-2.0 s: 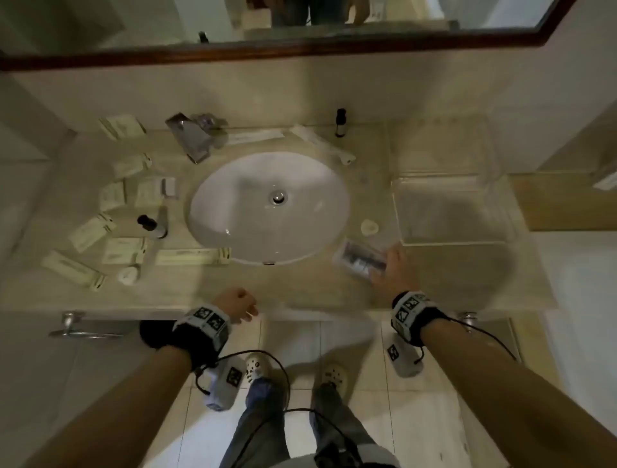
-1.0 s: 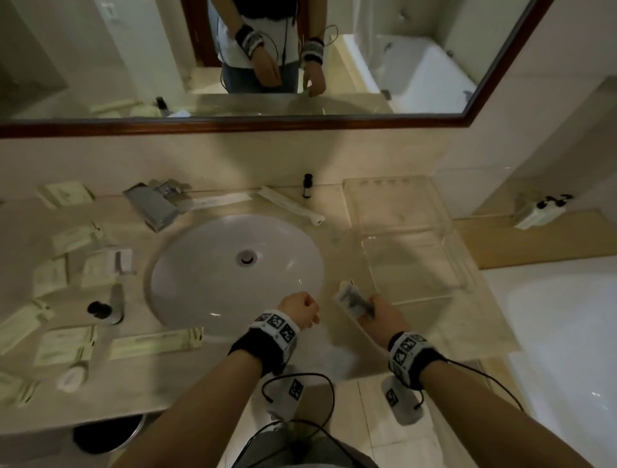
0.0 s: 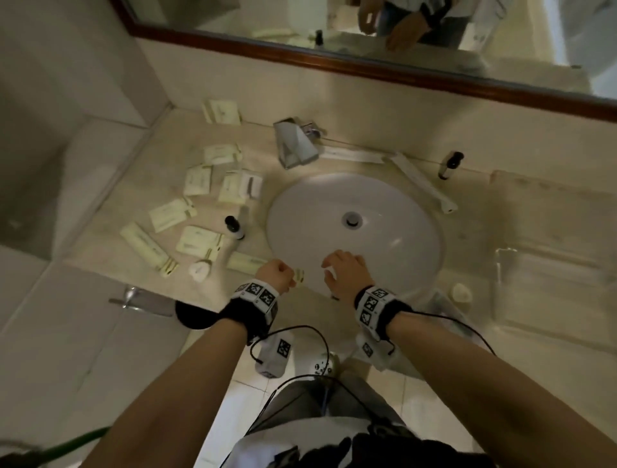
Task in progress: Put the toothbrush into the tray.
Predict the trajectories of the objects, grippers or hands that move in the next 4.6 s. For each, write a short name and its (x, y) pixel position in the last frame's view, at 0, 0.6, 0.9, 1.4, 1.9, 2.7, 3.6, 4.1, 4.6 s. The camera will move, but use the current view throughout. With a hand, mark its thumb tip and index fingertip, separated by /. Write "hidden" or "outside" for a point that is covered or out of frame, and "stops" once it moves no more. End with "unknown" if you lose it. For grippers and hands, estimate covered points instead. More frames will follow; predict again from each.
long yellow comb packet: (253, 264) (259, 263) (231, 270) (182, 196) (162, 222) (188, 196) (292, 186) (395, 198) (411, 176)
long yellow comb packet: (148, 248) (148, 248) (148, 248) (131, 231) (139, 223) (184, 197) (293, 187) (395, 199) (411, 177)
left hand: (288, 270)/(292, 276) (192, 328)/(198, 334) (165, 279)/(176, 283) (135, 257)/(137, 269) (144, 230)/(149, 236) (166, 209)/(178, 214) (219, 137)/(223, 138) (327, 168)/(325, 175) (356, 190)/(356, 196)
right hand: (328, 270)/(323, 264) (278, 276)/(283, 262) (251, 275)/(253, 271) (174, 211)/(184, 207) (155, 231)/(162, 235) (173, 203)/(191, 210) (278, 204)/(282, 214) (389, 215)/(388, 222) (425, 188)/(435, 184)

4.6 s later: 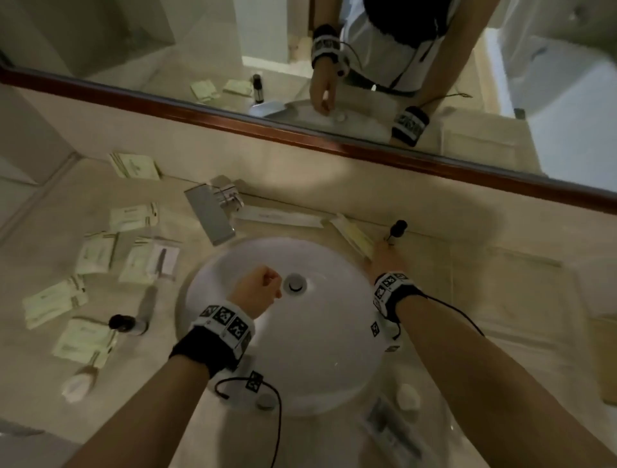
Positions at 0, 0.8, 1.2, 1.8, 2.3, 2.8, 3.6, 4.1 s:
long yellow comb packet: (355, 237) (379, 287) (410, 363) (492, 435) (554, 400) (524, 393) (526, 462) (522, 458)
long yellow comb packet: (355, 237) (378, 286) (409, 359) (489, 430) (550, 398) (520, 391) (522, 460) (519, 456)
long white toothbrush packet: (345, 238) (355, 297) (387, 378) (473, 450) (513, 411) (496, 373) (527, 451) (522, 441)
left hand: (278, 276)/(279, 282) (342, 274)/(321, 253) (390, 358)/(369, 326) (470, 411)/(457, 355) (493, 383)/(487, 377) (492, 375)/(479, 357) (512, 441)/(501, 433) (512, 436)/(493, 412)
right hand: (367, 257)/(379, 251) (363, 312)/(363, 331) (371, 379)/(373, 395) outside/(443, 465) (557, 421)/(540, 408) (543, 420)/(531, 396) (548, 453)/(544, 446) (543, 436)/(538, 429)

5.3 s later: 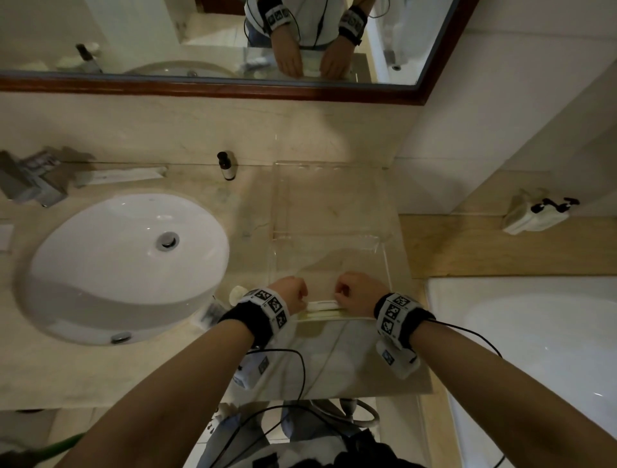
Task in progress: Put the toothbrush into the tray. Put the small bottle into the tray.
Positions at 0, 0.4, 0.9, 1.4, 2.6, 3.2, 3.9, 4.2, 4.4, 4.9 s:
long white toothbrush packet: (323, 305) (323, 306) (315, 307) (317, 306) (320, 315) (318, 318) stops
left hand: (303, 301)/(302, 292) (297, 303)/(300, 295) (297, 299)/(299, 296) (307, 302)/(302, 299) (297, 307)/(304, 304) (296, 322)/(298, 303) (311, 309)/(303, 285) (301, 294)/(307, 288) (295, 285)/(300, 282) (225, 275)/(235, 267)
right hand: (334, 295)/(337, 294) (339, 297)/(347, 297) (327, 299)/(327, 297) (329, 315)/(330, 309) (341, 299)/(341, 300) (338, 319)/(339, 307) (341, 303)/(341, 303) (344, 299)/(344, 302) (346, 290)/(346, 293) (261, 259)/(260, 261)

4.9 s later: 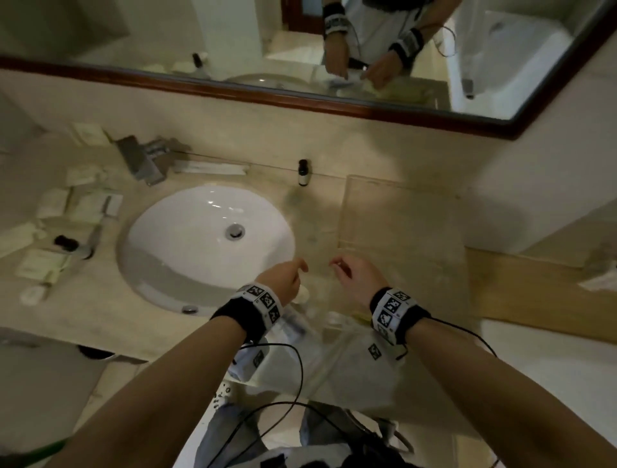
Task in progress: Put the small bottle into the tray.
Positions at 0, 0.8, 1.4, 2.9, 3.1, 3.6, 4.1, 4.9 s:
long yellow comb packet: (362, 317) (362, 317) (362, 317) (362, 317) (362, 317) (362, 317) (401, 288) (382, 320)
long yellow comb packet: (362, 317) (362, 317) (362, 317) (362, 317) (362, 317) (362, 317) (402, 288) (382, 320)
long white toothbrush packet: (210, 168) (210, 168) (210, 168) (365, 298) (368, 309) (373, 302) (379, 311) (377, 330)
left hand: (295, 272)/(303, 266) (37, 229)/(45, 229) (110, 197)/(115, 201) (328, 275)/(330, 276) (340, 292)/(340, 290) (335, 278)/(339, 275) (344, 292)/(350, 288) (347, 331)/(346, 308)
right hand: (331, 264)/(328, 266) (115, 225)/(121, 229) (213, 184)/(224, 175) (398, 285)/(395, 292) (408, 319)/(401, 314) (399, 326)/(401, 320) (420, 302)/(417, 298) (393, 342)/(397, 319)

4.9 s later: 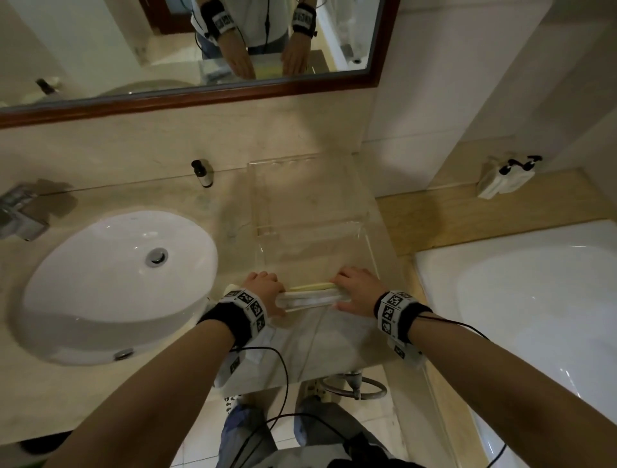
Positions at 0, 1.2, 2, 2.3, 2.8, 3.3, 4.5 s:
long yellow comb packet: (314, 287) (301, 292) stops
long yellow comb packet: (314, 287) (301, 292) stops
long white toothbrush packet: (311, 297) (296, 301) stops
small round white soap: hidden hidden (228, 296) (228, 297) (254, 274) (278, 253) (283, 252)
left hand: (287, 309)/(283, 289) (263, 265)/(260, 260) (188, 311)/(190, 304) (202, 319)/(192, 307) (208, 314)/(202, 299) (214, 313)/(205, 301) (15, 324)/(29, 318)
right hand: (332, 303)/(331, 281) (340, 262)/(338, 266) (240, 294)/(221, 285) (235, 289)/(229, 286) (227, 303)/(223, 291) (271, 257)/(289, 243) (78, 268)/(91, 278)

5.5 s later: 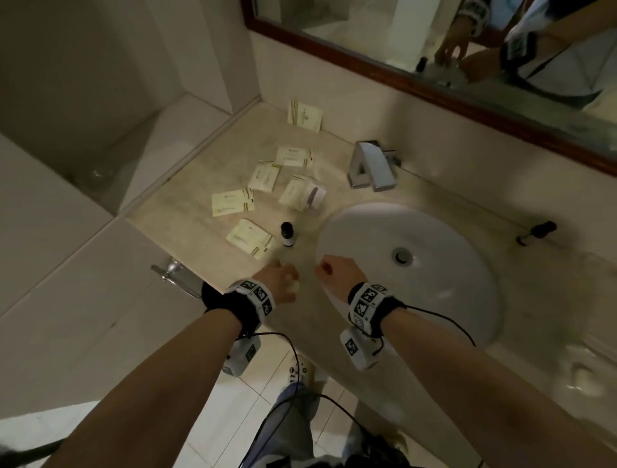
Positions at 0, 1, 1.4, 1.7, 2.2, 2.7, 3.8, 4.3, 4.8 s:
small round white soap: (582, 377) (603, 389) (612, 394) outside outside hidden (601, 372) hidden hidden
small round white soap: (292, 285) hidden hidden hidden (585, 380) hidden (574, 373) stops
small bottle with black cap: (287, 234) (287, 234) (287, 234) (287, 234) (287, 234) (287, 234) (298, 220) (441, 240) (465, 261)
left hand: (295, 296)/(296, 276) (594, 396)/(604, 388) (580, 383)/(595, 366) (589, 375)/(593, 360) (587, 382)/(586, 362) (547, 335)/(545, 319) (310, 232)/(307, 227) (452, 243)/(445, 233) (482, 266)/(472, 255)
right hand: (317, 266)/(329, 278) outside/(616, 383) (611, 395)/(610, 381) (614, 399)/outside outside (569, 331)/(567, 328) (373, 240)/(372, 241) (520, 244)/(534, 243) (539, 232)/(531, 241)

